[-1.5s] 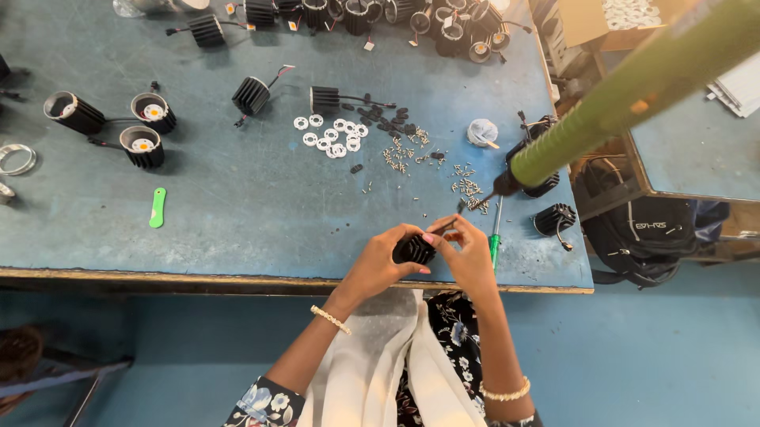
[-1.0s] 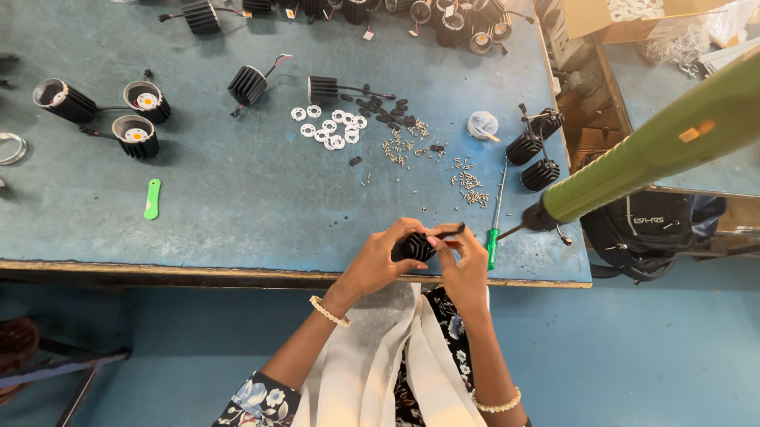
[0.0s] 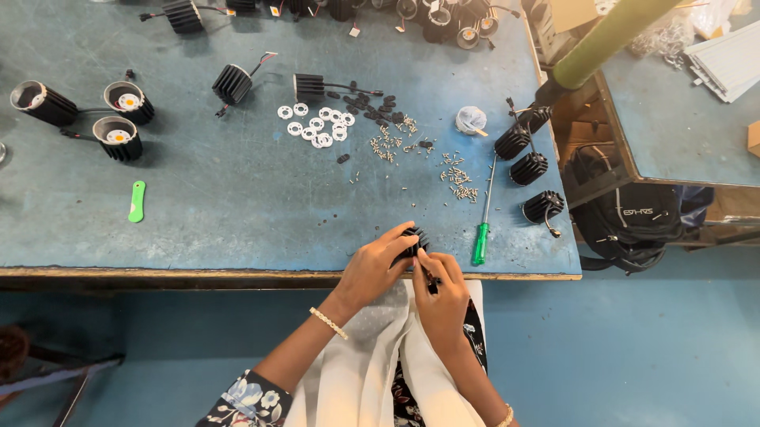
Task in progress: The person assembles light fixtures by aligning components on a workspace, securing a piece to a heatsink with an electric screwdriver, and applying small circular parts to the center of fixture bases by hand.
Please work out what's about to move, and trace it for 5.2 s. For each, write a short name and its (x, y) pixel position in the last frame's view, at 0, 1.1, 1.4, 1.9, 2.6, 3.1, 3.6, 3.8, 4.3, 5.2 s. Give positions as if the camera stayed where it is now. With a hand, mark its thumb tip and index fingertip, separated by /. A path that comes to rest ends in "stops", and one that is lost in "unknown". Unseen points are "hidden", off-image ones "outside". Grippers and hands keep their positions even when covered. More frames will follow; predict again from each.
small black oval cable clamp: (425, 145) (422, 142) (424, 169) (430, 234) (414, 240) (410, 243) (411, 242) (411, 241) hidden hidden
left hand: (410, 261)/(412, 238) (415, 259)/(412, 242) (416, 260)/(412, 241) (413, 264)/(415, 244) (406, 260)/(409, 257) (408, 257)/(411, 258) (405, 262)/(407, 248) (408, 262)/(413, 257) (408, 252)/(411, 236) (410, 250)/(413, 246)
right hand: (416, 265)/(421, 251) (425, 146)/(429, 141) (538, 149)/(546, 141) (435, 238)/(436, 230) (421, 242)/(423, 235) (421, 252)/(420, 244) (422, 254)/(420, 246) (422, 255)/(419, 245) (419, 259)/(418, 248) (406, 279)/(407, 261)

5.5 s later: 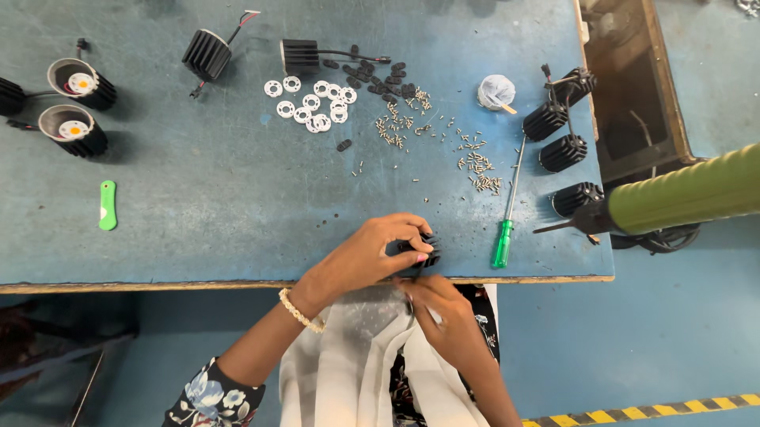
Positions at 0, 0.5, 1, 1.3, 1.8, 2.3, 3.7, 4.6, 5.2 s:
green electric screwdriver: (671, 198) (671, 198) (671, 198) (671, 198) (671, 198) (671, 198) outside outside outside
right hand: (414, 299)/(401, 282) (424, 294)/(448, 245) (426, 273)/(431, 233) (424, 273)/(428, 232) (444, 271)/(426, 233) (409, 158)/(409, 148) (485, 182)/(487, 181) (517, 212)/(523, 210) (496, 202)/(502, 197)

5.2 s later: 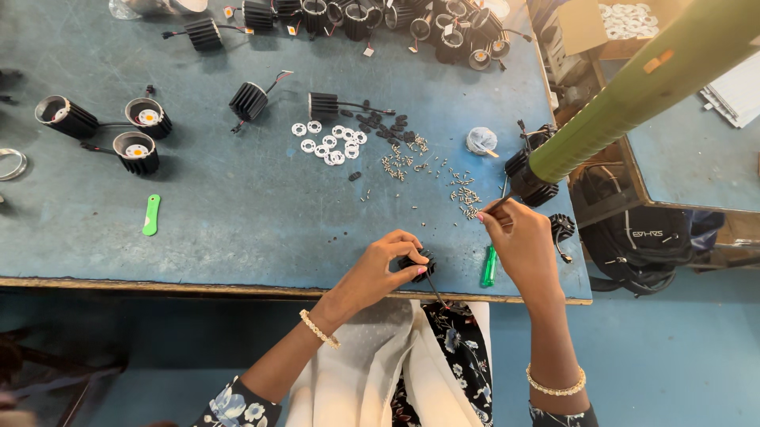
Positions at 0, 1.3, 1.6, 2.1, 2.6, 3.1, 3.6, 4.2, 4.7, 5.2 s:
green electric screwdriver: (635, 95) (643, 103) (636, 129) (598, 214) (574, 211) (573, 202) (563, 204) (567, 187) (566, 186) (567, 180)
left hand: (423, 271)/(424, 265) (423, 271)/(423, 263) (423, 270)/(423, 263) (425, 272)/(424, 263) (424, 273)/(424, 266) (419, 275)/(424, 263) (421, 281)/(422, 263) (421, 279)/(422, 262) (421, 279)/(424, 264) (437, 290)/(418, 263)
right hand: (480, 216)/(485, 213) (593, 176)/(586, 108) (714, 144)/(635, 118) (666, 261)/(553, 224) (600, 259)/(517, 213) (577, 252)/(505, 214) (567, 250)/(498, 217) (583, 234)/(504, 207) (576, 230)/(500, 204) (580, 217)/(503, 200)

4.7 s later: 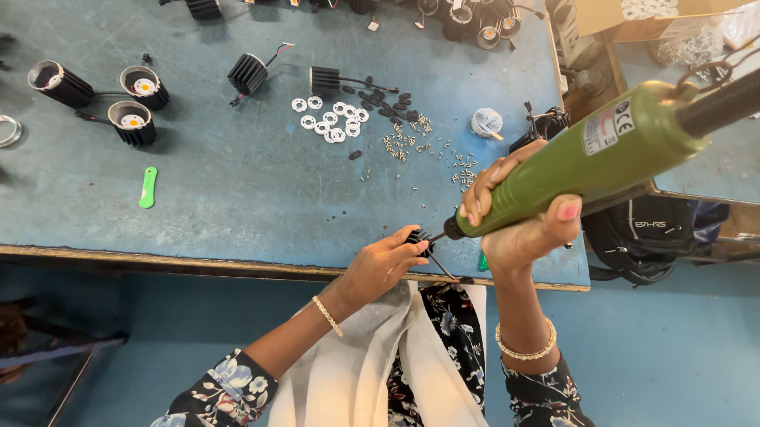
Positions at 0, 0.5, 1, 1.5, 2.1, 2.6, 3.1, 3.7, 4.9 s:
green electric screwdriver: (576, 163) (577, 156) (575, 157) (567, 162) (570, 168) (574, 179) (570, 178) (575, 176) (563, 174)
left hand: (420, 260)/(423, 245) (435, 272)/(417, 244) (430, 260)/(421, 242) (440, 267)/(411, 221) (425, 263)/(412, 219) (421, 250)/(420, 239) (419, 251)/(421, 234) (418, 264)/(419, 246) (419, 259)/(414, 245)
right hand: (583, 210)/(505, 183) (588, 197)/(508, 179) (584, 199)/(507, 178) (573, 199)/(505, 180) (577, 211)/(505, 186) (579, 224)/(505, 193) (575, 227)/(504, 193) (579, 227)/(508, 191) (572, 216)/(503, 184)

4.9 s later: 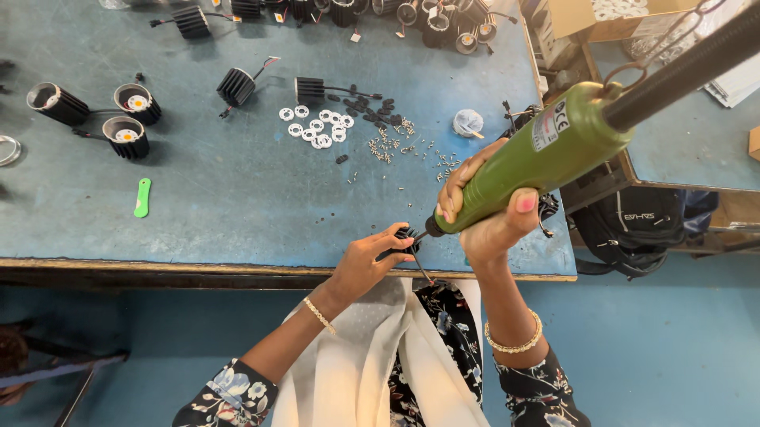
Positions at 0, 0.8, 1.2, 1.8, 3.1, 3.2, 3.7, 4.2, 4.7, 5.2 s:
left hand: (408, 259)/(403, 245) (409, 257)/(405, 243) (410, 258)/(405, 241) (408, 249)/(409, 234) (409, 270)/(411, 266) (405, 271)/(409, 266) (409, 262)/(415, 244) (410, 259)/(411, 240) stops

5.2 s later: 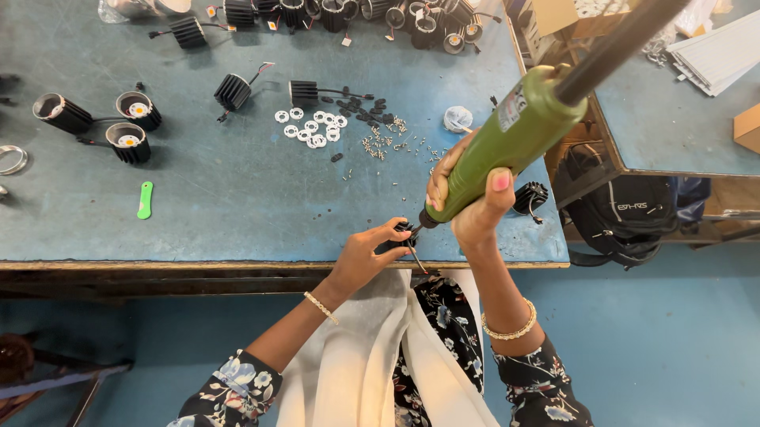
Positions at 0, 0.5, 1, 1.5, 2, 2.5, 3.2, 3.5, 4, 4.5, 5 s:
green electric screwdriver: (500, 147) (502, 144) (499, 144) (502, 141) (498, 133) (502, 128) (501, 131) (500, 134) (501, 135) (502, 134) (545, 98)
left hand: (409, 253)/(402, 237) (409, 251)/(403, 233) (410, 252)/(403, 234) (410, 251)/(404, 234) (405, 236)/(407, 225) (405, 234)/(407, 226) (412, 266)/(411, 261) (395, 263)/(397, 265) (408, 260)/(408, 254) (405, 242)/(411, 231) (403, 242)/(409, 233)
right hand: (507, 175)/(457, 164) (512, 171)/(459, 160) (509, 172)/(456, 162) (513, 166)/(458, 158) (507, 154)/(453, 153) (516, 143)/(458, 148) (514, 148)/(454, 151) (512, 151)/(456, 153) (516, 151)/(457, 155) (519, 152)/(458, 153) (572, 117)/(497, 126)

